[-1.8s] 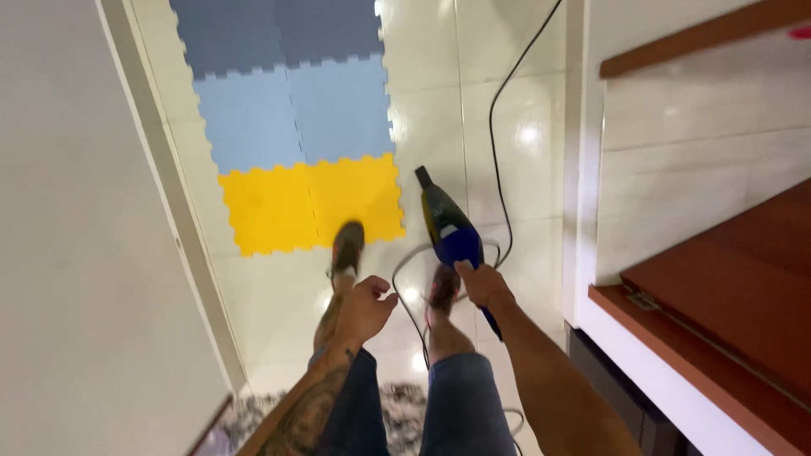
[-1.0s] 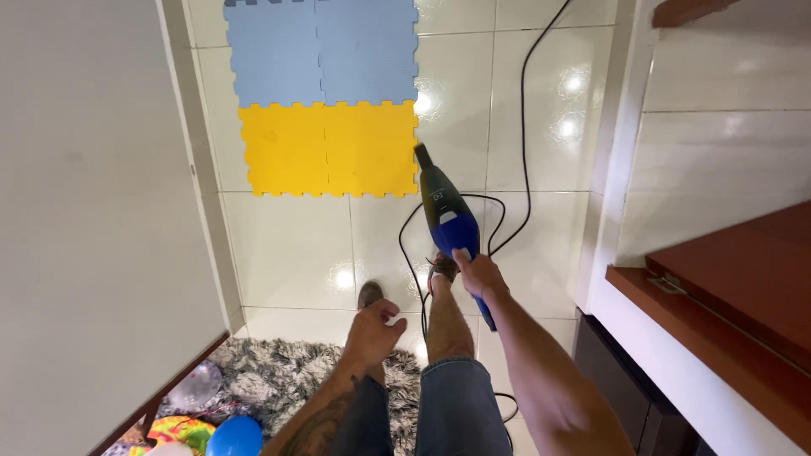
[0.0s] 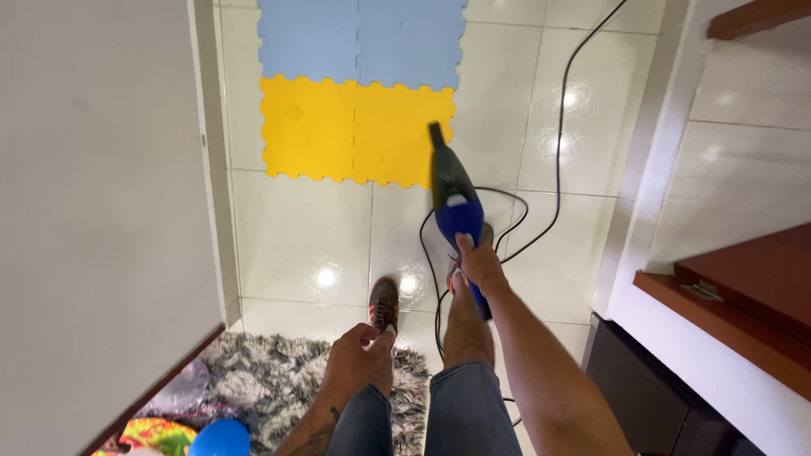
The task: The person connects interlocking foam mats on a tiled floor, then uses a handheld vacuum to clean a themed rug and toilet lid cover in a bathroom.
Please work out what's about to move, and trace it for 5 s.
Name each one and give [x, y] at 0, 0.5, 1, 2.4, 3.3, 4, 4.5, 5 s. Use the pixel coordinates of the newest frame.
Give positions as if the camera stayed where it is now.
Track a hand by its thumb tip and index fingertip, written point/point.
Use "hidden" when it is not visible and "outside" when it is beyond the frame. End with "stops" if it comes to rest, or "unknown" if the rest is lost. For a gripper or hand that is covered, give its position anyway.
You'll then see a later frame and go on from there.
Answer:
blue and black corded handheld vacuum: [457, 209] [508, 248] [533, 292] [560, 387] outside hidden outside outside
small pink-purple item: hidden hidden [412, 341] [406, 434] [724, 415] hidden hidden hidden
left hand: [390, 336]/[375, 336] [413, 334]/[399, 322] [425, 354]/[418, 339] [415, 449]/[410, 427] outside/[705, 421] outside outside outside
right hand: [459, 257]/[455, 241] [503, 274]/[505, 308] [532, 311]/[526, 336] [551, 432]/[535, 450] outside unknown

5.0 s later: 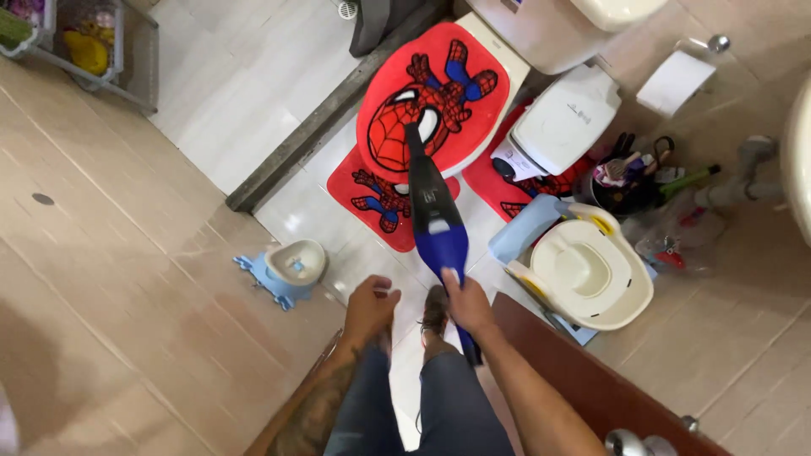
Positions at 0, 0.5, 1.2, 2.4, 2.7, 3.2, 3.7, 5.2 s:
blue and black corded handheld vacuum: [440, 237] [433, 133] [470, 161] [447, 201] [437, 226] [431, 233] [443, 205] [467, 229]
left hand: [399, 291]/[389, 284] [402, 165]/[391, 145] [423, 211]/[418, 201] [418, 241]/[411, 230] [422, 237]/[402, 229] [426, 215]/[407, 213] [420, 199]/[409, 197] [416, 248]/[403, 246]
right hand: [446, 270]/[452, 285] [435, 162]/[442, 190] [469, 187]/[465, 222] [449, 235]/[461, 258] [445, 259]/[453, 282] [437, 264]/[456, 277] [453, 242]/[465, 278] [466, 263]/[461, 289]

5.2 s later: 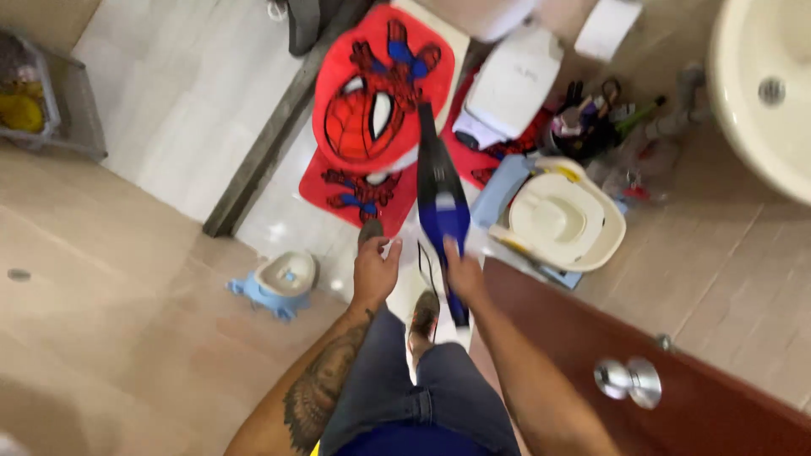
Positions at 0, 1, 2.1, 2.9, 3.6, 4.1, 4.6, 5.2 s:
blue and black corded handheld vacuum: [444, 210] [400, 294] [393, 233] [431, 253] [377, 208] [389, 227] [429, 243] [409, 235]
left hand: [399, 241]/[386, 241] [375, 289]/[372, 297] [401, 295]/[393, 296] [416, 301]/[406, 303] [398, 283]/[388, 280] [395, 281]/[385, 282] [410, 300]/[400, 300] [408, 310]/[397, 309]
right hand: [448, 243]/[449, 268] [416, 316]/[435, 333] [405, 249]/[421, 253] [442, 265]/[460, 281] [384, 222]/[402, 237] [396, 243]/[412, 258] [438, 263]/[451, 279] [418, 257]/[429, 273]

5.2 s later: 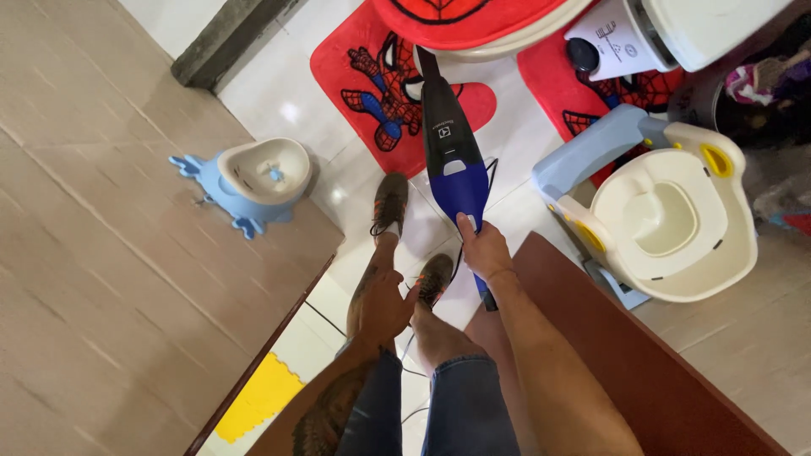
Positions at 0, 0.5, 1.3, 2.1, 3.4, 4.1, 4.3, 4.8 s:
blue and black corded handheld vacuum: [456, 176] [451, 207] [412, 142] [396, 110] [481, 223] [494, 193] [501, 215] [526, 202]
left hand: [416, 286]/[401, 277] [413, 287]/[399, 280] [379, 281]/[368, 279] [384, 270]/[363, 259] [393, 297]/[377, 276] [407, 297]/[389, 283] [409, 295]/[390, 281] [472, 257]/[462, 228]
right hand: [460, 215]/[466, 243] [460, 247]/[466, 275] [419, 172]/[435, 194] [399, 146]/[408, 174] [486, 259]/[493, 286] [492, 220]/[487, 255] [497, 243]/[491, 272] [518, 228]/[506, 258]

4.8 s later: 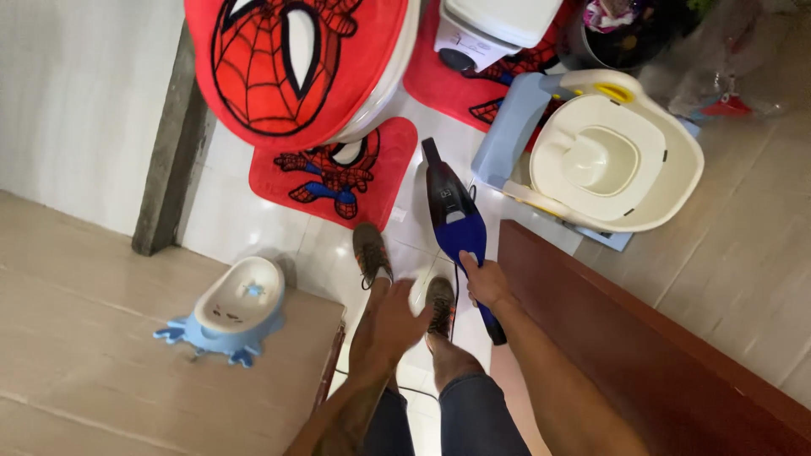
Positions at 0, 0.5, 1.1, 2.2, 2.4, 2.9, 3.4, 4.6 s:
blue and black corded handheld vacuum: [457, 225] [450, 147] [492, 187] [452, 215] [387, 227] [337, 239] [431, 281] [417, 277]
left hand: [429, 302]/[411, 279] [420, 280]/[405, 257] [428, 304]/[413, 282] [395, 340]/[381, 329] [389, 341]/[372, 326] [371, 336]/[353, 324] [396, 359]/[380, 349] [380, 310]/[365, 301]
right hand: [462, 252]/[466, 281] [452, 174]/[456, 212] [490, 206]/[477, 235] [458, 245]/[480, 275] [404, 254]/[432, 258] [351, 261]/[385, 257] [447, 303]/[482, 321] [432, 301]/[463, 318]

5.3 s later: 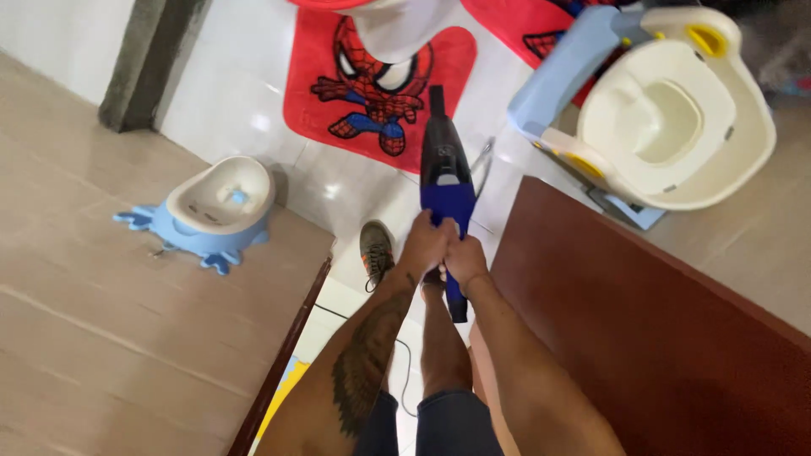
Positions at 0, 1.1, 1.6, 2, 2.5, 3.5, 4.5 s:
blue and black corded handheld vacuum: [447, 190] [421, 191] [401, 361] [448, 351] [386, 441] [468, 53] [509, 13]
red U-shaped Spider-Man rug: [375, 91] [372, 108] [328, 105] stops
left hand: [452, 224]/[434, 215] [423, 250]/[400, 244] [364, 342]/[369, 339] outside/[349, 433] outside/[315, 425] [306, 281]/[285, 272] [287, 163]/[253, 166]
right hand: [447, 227]/[442, 256] [436, 237]/[443, 253] [447, 413]/[468, 445] [472, 420]/[486, 455] outside [508, 154]/[526, 219] [577, 106]/[660, 187]

